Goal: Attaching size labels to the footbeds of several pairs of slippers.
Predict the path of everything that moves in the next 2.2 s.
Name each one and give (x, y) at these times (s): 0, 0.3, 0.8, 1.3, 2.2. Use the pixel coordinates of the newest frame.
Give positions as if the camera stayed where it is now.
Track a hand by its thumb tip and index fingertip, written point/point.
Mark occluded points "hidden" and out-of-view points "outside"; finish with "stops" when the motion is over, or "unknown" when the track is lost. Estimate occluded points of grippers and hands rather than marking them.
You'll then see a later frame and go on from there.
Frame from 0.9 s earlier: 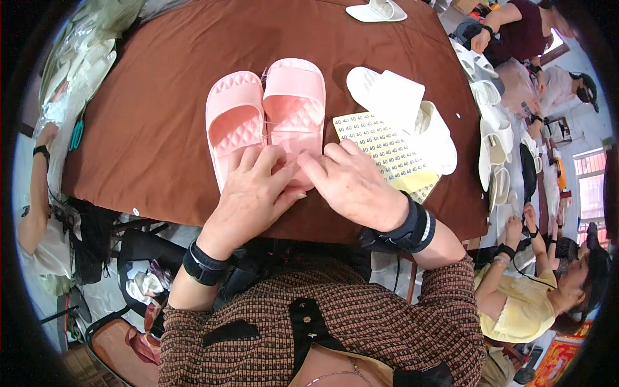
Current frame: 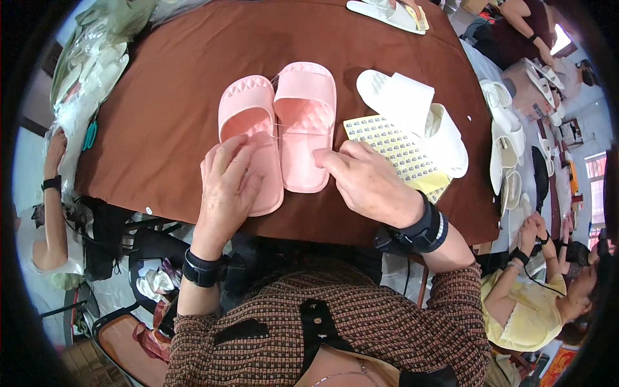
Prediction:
left hand: (256, 174)/(254, 146) (223, 167)/(220, 151) (233, 172)/(228, 152) (238, 178)/(236, 157) (236, 176)/(237, 166)
right hand: (340, 175)/(325, 164) (341, 176)/(322, 162) (347, 182)/(333, 172) (351, 165)/(334, 152) (282, 140)/(287, 121)

